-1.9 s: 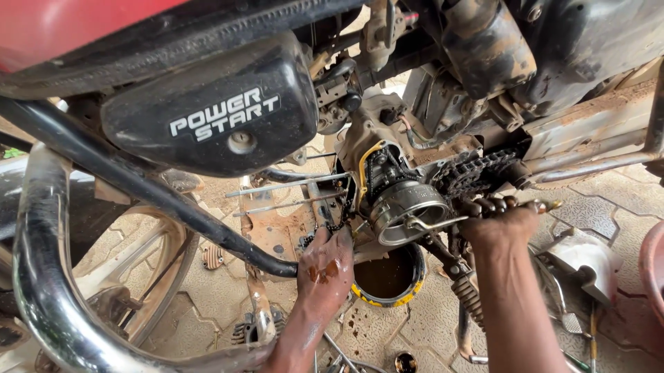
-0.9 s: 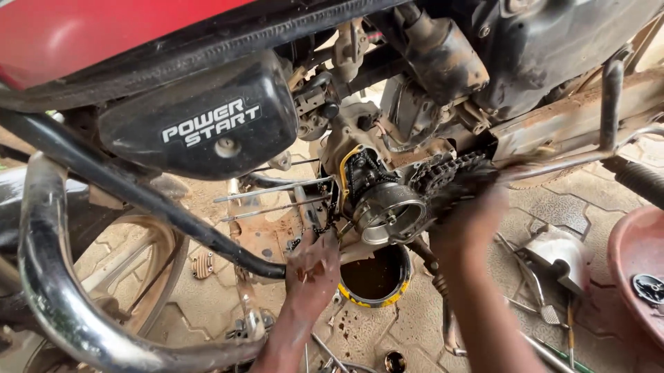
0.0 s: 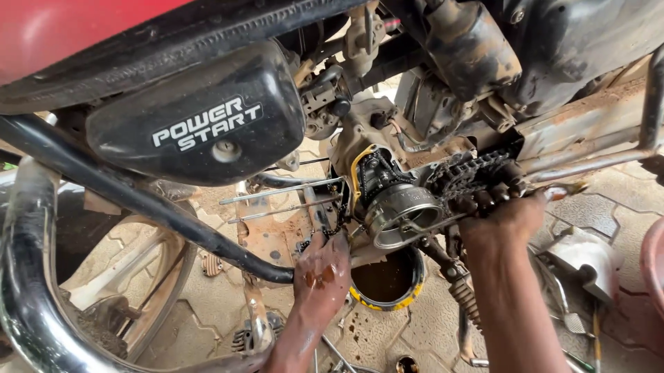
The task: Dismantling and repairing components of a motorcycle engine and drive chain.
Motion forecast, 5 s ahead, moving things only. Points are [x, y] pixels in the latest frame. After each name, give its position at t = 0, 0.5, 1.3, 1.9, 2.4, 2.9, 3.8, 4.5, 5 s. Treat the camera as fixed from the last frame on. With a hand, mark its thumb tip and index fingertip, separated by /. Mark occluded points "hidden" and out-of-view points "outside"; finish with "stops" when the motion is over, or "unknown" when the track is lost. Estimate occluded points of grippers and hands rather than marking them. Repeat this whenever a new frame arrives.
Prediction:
offset ring spanner: [493, 203] [342, 257] [482, 205] [353, 270] [502, 197] [470, 230] [491, 214] [325, 302] [486, 209]
left hand: [343, 240]/[342, 240] [353, 256]/[357, 254] [339, 236]/[341, 244] [350, 240]/[349, 228] [346, 244]/[341, 251] [347, 238]/[351, 251] [346, 242]/[342, 244] [323, 252]/[340, 238] [344, 238]/[345, 248]
right hand: [533, 180]/[512, 175] [310, 284]/[321, 276] [516, 173]/[509, 176] [315, 297]/[316, 293] [542, 177]/[516, 180] [537, 212]/[510, 204] [524, 206]/[496, 193] [322, 301]/[317, 297] [538, 186]/[517, 181]

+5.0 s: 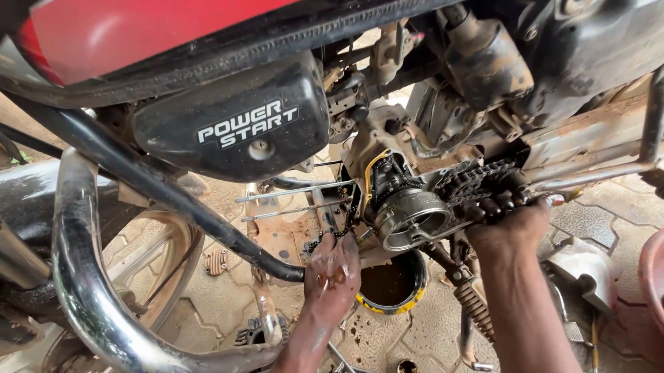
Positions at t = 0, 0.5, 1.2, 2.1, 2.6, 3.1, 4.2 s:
offset ring spanner: [488, 216] [484, 227] [350, 290] [490, 228] [484, 229] [364, 249] [490, 218]
left hand: [351, 238]/[351, 248] [349, 243]/[347, 244] [367, 252]/[360, 263] [352, 239]/[353, 253] [356, 243]/[344, 241] [336, 256]/[353, 249] [353, 244]/[346, 255]
right hand: [538, 195]/[519, 189] [530, 226]/[508, 207] [319, 293]/[325, 284] [533, 228]/[506, 217] [533, 227]/[504, 213] [343, 273]/[335, 264] [530, 196]/[513, 186]

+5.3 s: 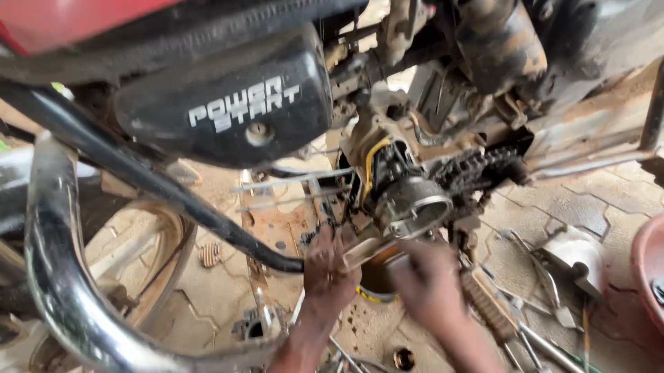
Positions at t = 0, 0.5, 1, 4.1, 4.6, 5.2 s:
offset ring spanner: [389, 252] [425, 349] outside stops
T-handle puller screw: hidden [540, 369] [540, 369] hidden hidden [399, 371]
left hand: [361, 243]/[350, 253] [366, 288]/[359, 292] [359, 351]/[358, 349] [438, 343]/[429, 338] outside [436, 370]/outside
right hand: [396, 265]/[395, 252] [401, 335]/[404, 342] outside/[529, 372] unknown

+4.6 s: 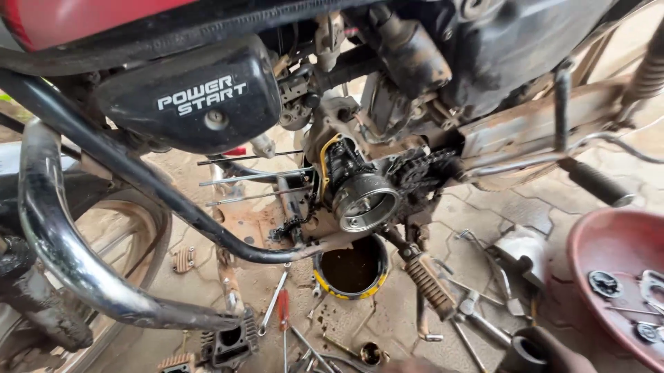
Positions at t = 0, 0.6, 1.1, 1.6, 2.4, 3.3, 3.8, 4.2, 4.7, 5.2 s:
cylindrical flywheel puller body: hidden [430, 346] [415, 312] [391, 257] [384, 213] [378, 214] [381, 213] stops
T-handle puller screw: hidden [359, 316] [349, 298] [400, 302] [421, 264] [421, 266] [422, 264] [423, 263] stops
left hand: [439, 351]/[440, 334] [372, 299]/[370, 307] [352, 277]/[347, 294] [406, 306]/[400, 294] [421, 287]/[429, 257] [416, 272]/[427, 256] [420, 275]/[423, 258] [431, 278]/[420, 278] [429, 286]/[417, 286] [425, 282]/[425, 267]

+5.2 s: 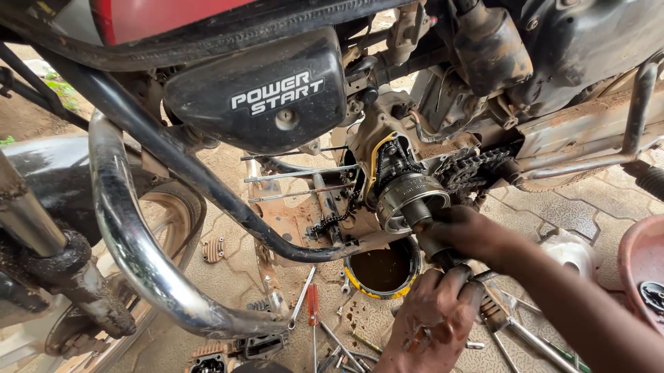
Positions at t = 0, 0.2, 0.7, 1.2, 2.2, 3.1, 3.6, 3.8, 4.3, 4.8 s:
cylindrical flywheel puller body: [423, 226] [418, 223] [421, 226] [422, 225] [421, 226] [423, 226] [425, 224] [422, 225] [469, 273] outside
T-handle puller screw: [454, 274] [447, 270] [449, 272] [449, 273] [448, 276] [451, 275] [453, 273] [450, 274] [464, 335] outside
left hand: [471, 305]/[472, 289] [467, 303]/[463, 297] [464, 302]/[469, 287] [459, 302]/[469, 286] [466, 298]/[465, 287] [469, 300]/[464, 283] [469, 296]/[466, 286] [462, 297]/[466, 281] [475, 352]/[478, 339] outside/[424, 354]
right hand: [421, 229]/[421, 224] [412, 239]/[427, 217] [419, 241]/[432, 219] [419, 247]/[431, 223] [421, 240]/[425, 222] [418, 236]/[424, 223] [420, 236]/[430, 218] [418, 242]/[433, 221] [471, 266]/[461, 258] outside/[486, 352]

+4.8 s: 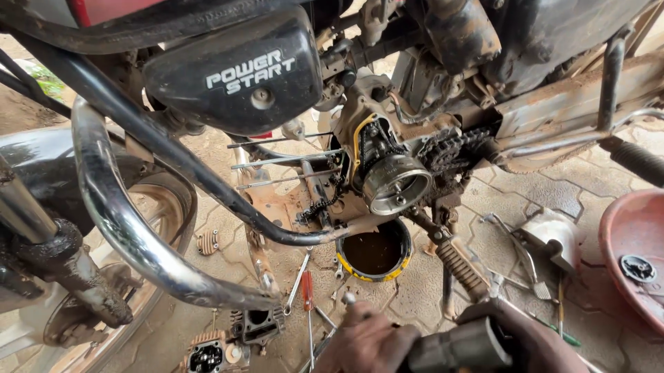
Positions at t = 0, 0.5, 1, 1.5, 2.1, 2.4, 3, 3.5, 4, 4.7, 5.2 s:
cylindrical flywheel puller body: [459, 348] [451, 353] [443, 336] [445, 336] [486, 296] [455, 232] [419, 210] [408, 206] stops
T-handle puller screw: [382, 354] [388, 365] [386, 361] [383, 361] [373, 360] [384, 351] [407, 275] [396, 262] stops
left hand: [410, 353]/[408, 323] [400, 351]/[399, 331] [384, 334]/[370, 322] [384, 333]/[366, 325] [378, 366]/[390, 350] [399, 326]/[396, 332] [403, 213]/[417, 229] [398, 206]/[407, 218] [406, 206]/[414, 219] [406, 203]/[409, 227] [409, 197]/[411, 218]
right hand: [477, 360]/[467, 322] [491, 331]/[463, 309] [480, 303]/[465, 296] [466, 330]/[453, 321] [512, 309]/[499, 288] [478, 244]/[476, 232] [416, 228]/[433, 215] [409, 241]/[417, 220] [417, 229]/[428, 227] [415, 221]/[433, 214] [430, 214]/[414, 229]

